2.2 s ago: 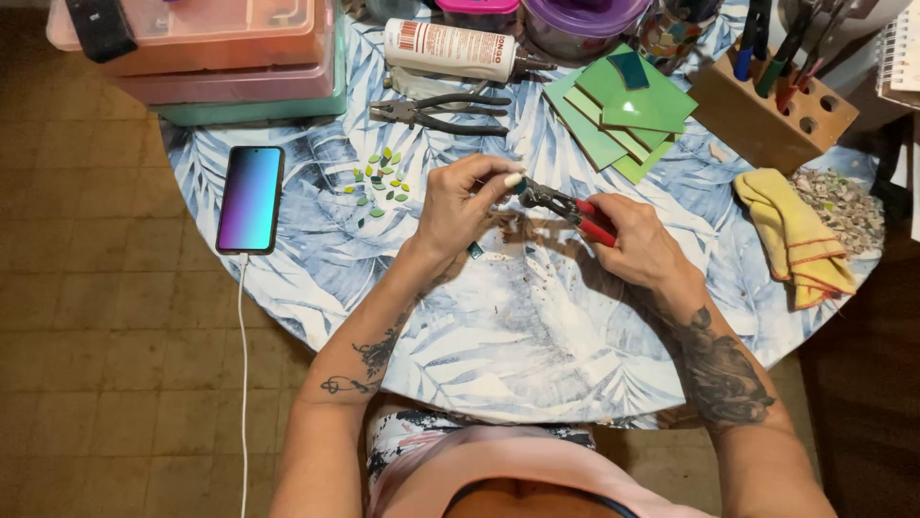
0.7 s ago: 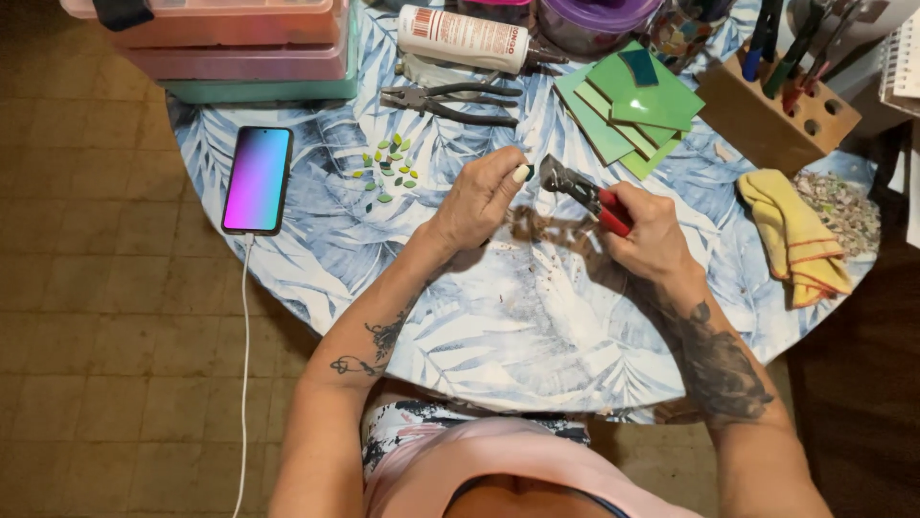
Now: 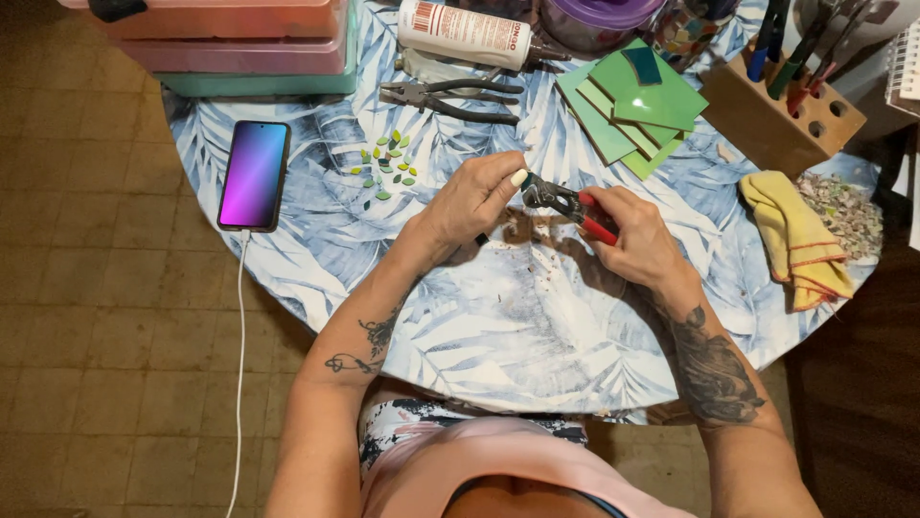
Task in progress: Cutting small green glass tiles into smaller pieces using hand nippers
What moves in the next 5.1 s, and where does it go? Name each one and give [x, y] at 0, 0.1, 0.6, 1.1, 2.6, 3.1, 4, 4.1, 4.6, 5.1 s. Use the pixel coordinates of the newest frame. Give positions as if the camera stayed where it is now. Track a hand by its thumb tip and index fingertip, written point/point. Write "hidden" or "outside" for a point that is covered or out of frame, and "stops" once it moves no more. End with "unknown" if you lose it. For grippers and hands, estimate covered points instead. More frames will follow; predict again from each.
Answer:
right hand: [586, 235]/[585, 192] [586, 236]/[584, 191] [589, 237]/[584, 201] [587, 237]/[582, 197] [589, 238]/[581, 196] [582, 241]/[580, 196] [590, 234]/[586, 205] [586, 235]/[583, 200] [583, 239]/[579, 198] [592, 232]/[589, 212]

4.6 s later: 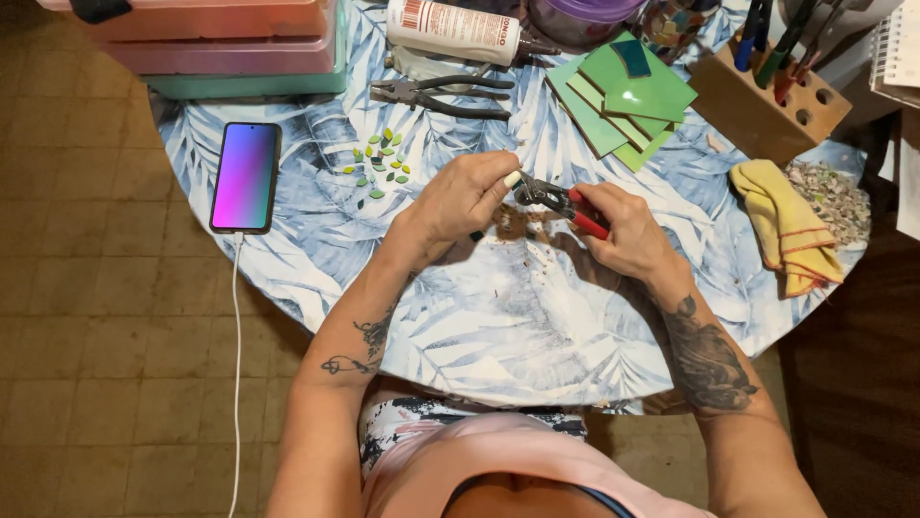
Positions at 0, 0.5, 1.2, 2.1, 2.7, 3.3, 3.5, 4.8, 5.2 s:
red-handled tile nippers: [566, 206] [575, 199] [566, 203] [570, 205] [567, 201] [569, 200] [580, 184] [568, 204] [569, 205]

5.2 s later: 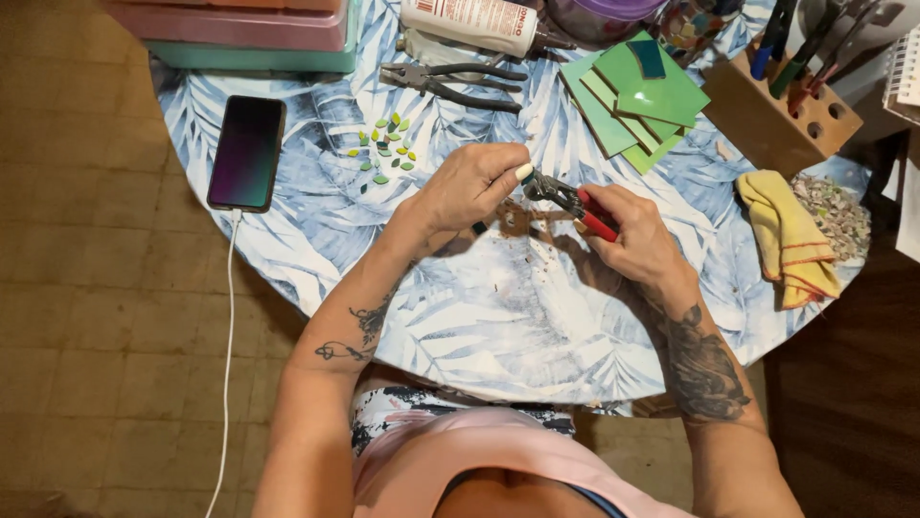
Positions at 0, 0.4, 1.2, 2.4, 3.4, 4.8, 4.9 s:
left hand: [518, 170]/[535, 167] [521, 164]/[536, 166] [533, 165]/[533, 177] [535, 157]/[531, 179] [530, 164]/[522, 181] [538, 166]/[533, 184] [540, 168]/[533, 184]

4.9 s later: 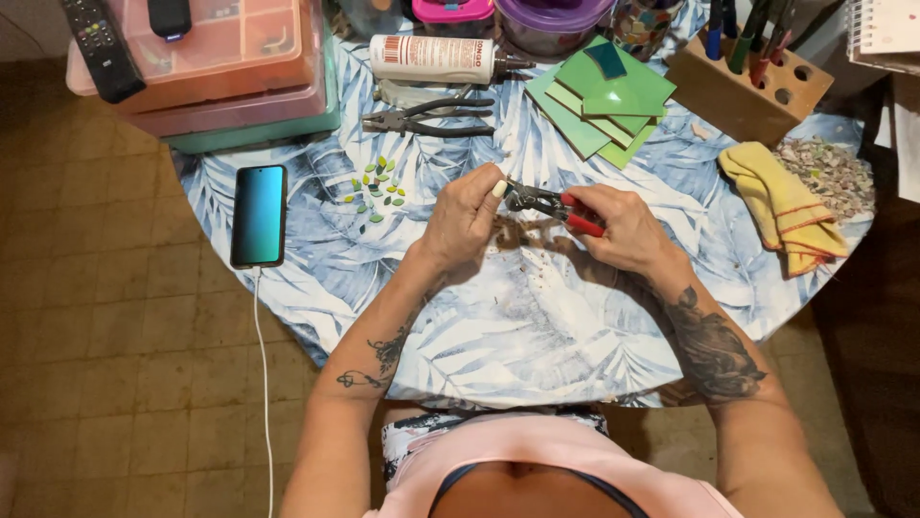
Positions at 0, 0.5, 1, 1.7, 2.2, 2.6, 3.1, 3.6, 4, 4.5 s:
red-handled tile nippers: [556, 206] [553, 210] [555, 210] [558, 205] [560, 202] [556, 204] [557, 202] [569, 180] [556, 200] [558, 200]

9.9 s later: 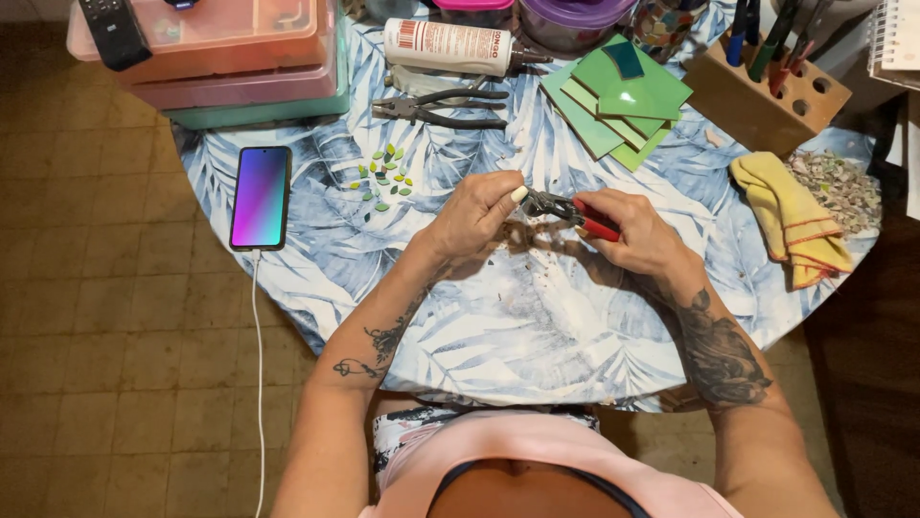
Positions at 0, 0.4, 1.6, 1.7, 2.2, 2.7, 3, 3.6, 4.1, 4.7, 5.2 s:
red-handled tile nippers: [571, 211] [571, 214] [568, 220] [568, 221] [598, 171] [608, 171] [605, 172] [603, 173] [594, 179] [595, 185] [563, 197]
small dark green glass piece: hidden hidden hidden hidden [534, 190] [549, 195] [554, 200] [551, 204] [557, 203] [527, 186] [502, 172]
left hand: [515, 193]/[528, 196] [515, 192]/[527, 202] [512, 203]/[528, 206] [512, 205]/[526, 208] [530, 189]/[531, 212] [530, 192]/[545, 209] [536, 192]/[552, 221] [546, 193]/[548, 225] [550, 203]/[555, 232] [553, 212]/[547, 225] [497, 165]/[494, 186]
right hand: [587, 240]/[570, 201] [585, 240]/[570, 205] [584, 245]/[569, 207] [584, 245]/[569, 209] [554, 216]/[564, 186] [552, 207]/[574, 181] [558, 208]/[575, 186] [554, 218]/[572, 186] [564, 211]/[581, 182] [560, 223]/[571, 193] [573, 230]/[567, 193]

